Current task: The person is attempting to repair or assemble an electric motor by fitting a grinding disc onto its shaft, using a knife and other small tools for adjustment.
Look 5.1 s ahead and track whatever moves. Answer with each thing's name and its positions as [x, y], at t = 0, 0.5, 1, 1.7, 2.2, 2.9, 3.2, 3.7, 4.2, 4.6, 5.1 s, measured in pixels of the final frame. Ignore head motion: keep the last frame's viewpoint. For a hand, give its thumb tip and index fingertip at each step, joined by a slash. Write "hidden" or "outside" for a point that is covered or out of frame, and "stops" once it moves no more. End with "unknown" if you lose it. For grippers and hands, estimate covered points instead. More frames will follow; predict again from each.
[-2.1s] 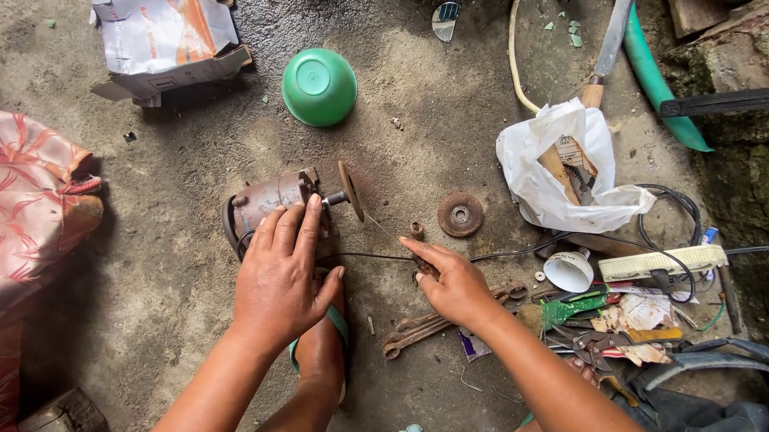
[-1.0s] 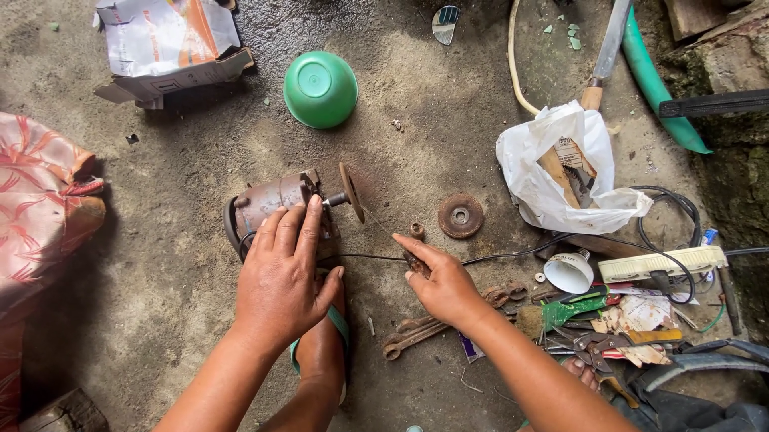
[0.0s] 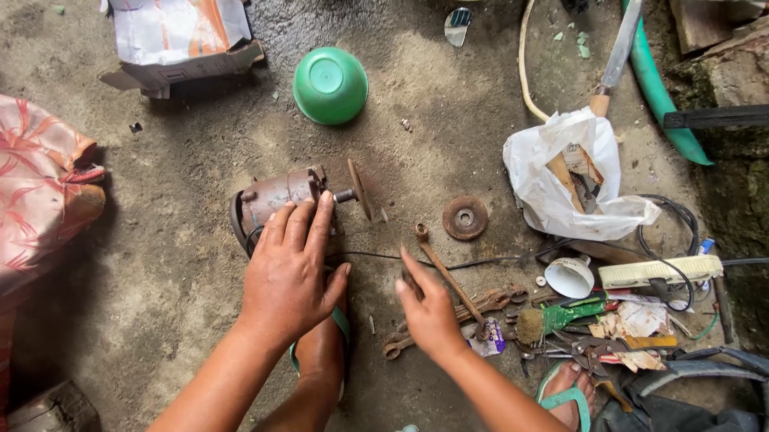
small knife with a worn blade and brown wooden handle: [401, 259] [389, 249] [387, 254] [342, 263] [331, 265] [374, 244] [372, 243] [374, 262] [390, 259] [390, 262] [394, 257]
left hand: [344, 262]/[322, 194] [341, 264]/[318, 195] [341, 266]/[322, 193] [307, 259]/[315, 219] [297, 249]/[304, 221] [321, 254]/[317, 202] [325, 260]/[310, 195] [327, 256]/[310, 193] [343, 236]/[313, 181] [352, 210]/[308, 157] [350, 210]/[307, 160]
right hand: [397, 285]/[401, 245] [383, 280]/[389, 236] [387, 295]/[390, 251] [354, 306]/[346, 263] [349, 304]/[335, 265] [368, 245]/[379, 205] [365, 246]/[374, 204] [369, 265]/[372, 224] [379, 272]/[391, 225] [383, 292]/[390, 242] [386, 276]/[395, 231]

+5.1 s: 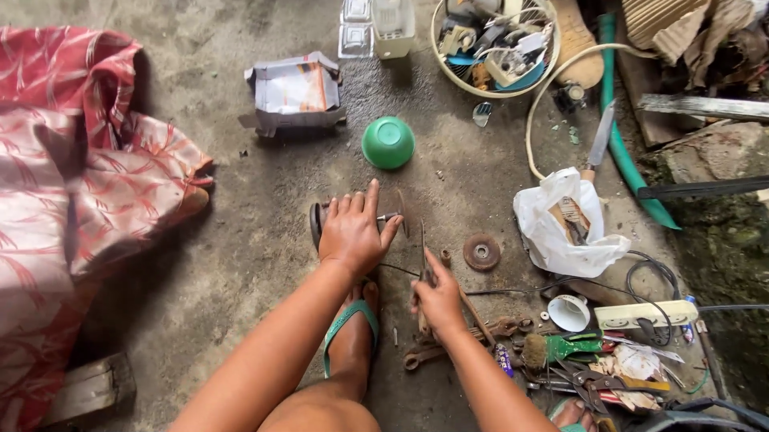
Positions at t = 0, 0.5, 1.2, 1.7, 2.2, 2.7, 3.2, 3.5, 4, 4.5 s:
left hand: [399, 220]/[372, 181] [397, 215]/[375, 179] [390, 211]/[376, 179] stops

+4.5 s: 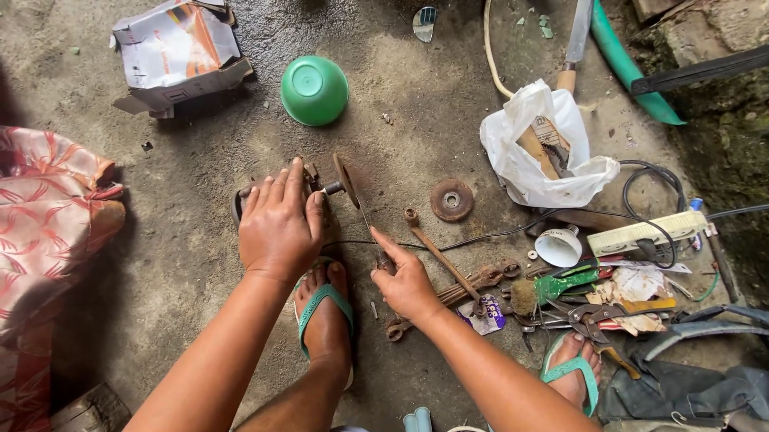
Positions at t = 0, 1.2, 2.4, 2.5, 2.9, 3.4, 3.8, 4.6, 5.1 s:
small knife with a worn blade and brown wooden handle: [376, 240] [375, 236] [374, 236] [374, 236] [371, 233] [374, 237] [372, 235] [369, 229] [367, 226]
right hand: [378, 277]/[372, 228] [383, 269]/[372, 226] [382, 269]/[372, 225] [382, 270]/[372, 225] [378, 268]/[370, 220] [381, 272]/[372, 225] [376, 271]/[366, 223] [371, 263]/[366, 216] [369, 262]/[365, 213]

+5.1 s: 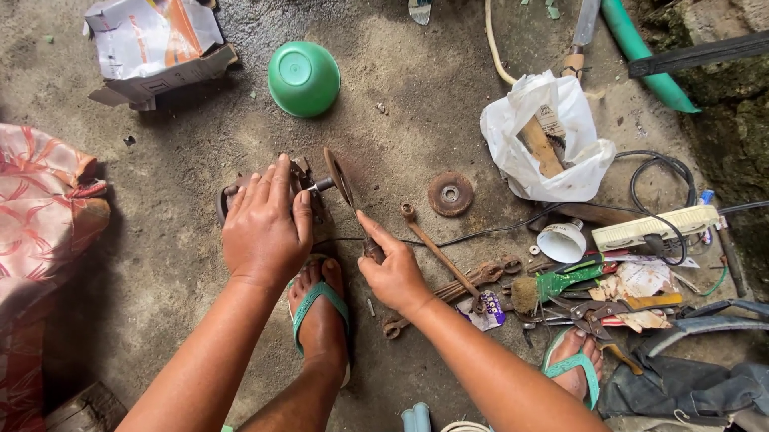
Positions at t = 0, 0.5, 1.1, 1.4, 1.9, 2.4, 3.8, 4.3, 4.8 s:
right hand: [364, 262]/[360, 210] [359, 253]/[352, 200] [366, 274]/[360, 220] [368, 276]/[362, 221] [369, 268]/[362, 218] [361, 265]/[359, 219] [346, 236]/[352, 185] [347, 236]/[355, 184] [347, 236]/[356, 192]

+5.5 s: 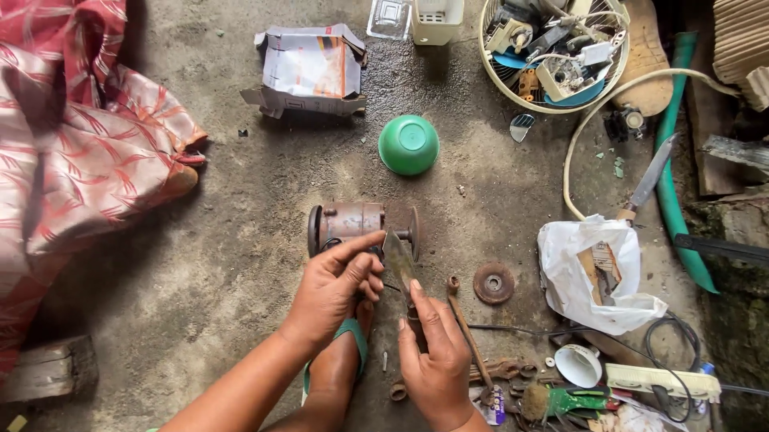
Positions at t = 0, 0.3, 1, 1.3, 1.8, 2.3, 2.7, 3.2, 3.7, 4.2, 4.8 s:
small knife with a worn blade and brown wooden handle: [408, 286] [401, 278] [399, 280] [400, 281] [400, 300] [420, 286] [416, 273] [414, 291] [412, 304] stops
left hand: [369, 261]/[381, 236] [384, 265]/[400, 247] [378, 258]/[392, 236] [377, 263]/[383, 230] [382, 268]/[391, 237] [374, 250]/[366, 263] [382, 253]/[375, 213] [375, 255]/[368, 211] stops
right hand: [406, 328]/[413, 285] [407, 324]/[405, 282] [409, 325]/[404, 281] [409, 326]/[406, 283] [394, 345]/[399, 295] [408, 306]/[427, 272] [404, 294]/[420, 263] [404, 316]/[415, 282] [405, 329]/[416, 293] stops

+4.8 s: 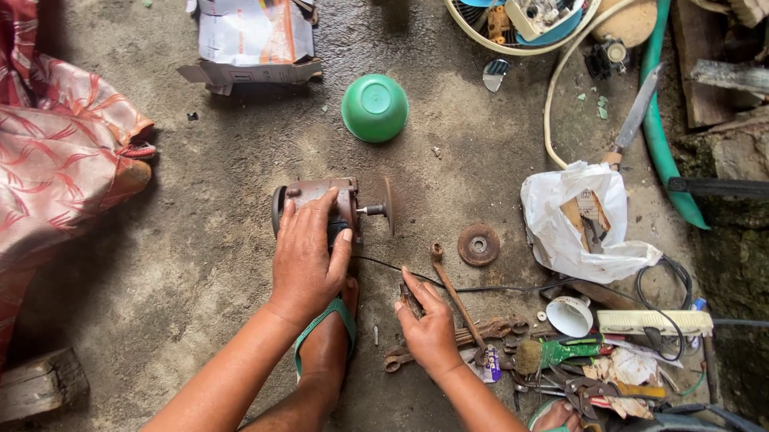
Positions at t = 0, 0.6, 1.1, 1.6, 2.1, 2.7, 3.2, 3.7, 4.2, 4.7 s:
small knife with a worn blade and brown wooden handle: [404, 281] [407, 274] [414, 267] [411, 265] [411, 268] [406, 266] [411, 268] [407, 267] [407, 263] [405, 272]
right hand: [399, 307]/[404, 267] [410, 309]/[410, 263] [418, 306]/[413, 260] [419, 304]/[410, 260] [420, 303]/[414, 260] [410, 305]/[407, 257] [411, 308]/[409, 256] [409, 307]/[407, 257] [409, 300]/[406, 251] [404, 306]/[406, 261]

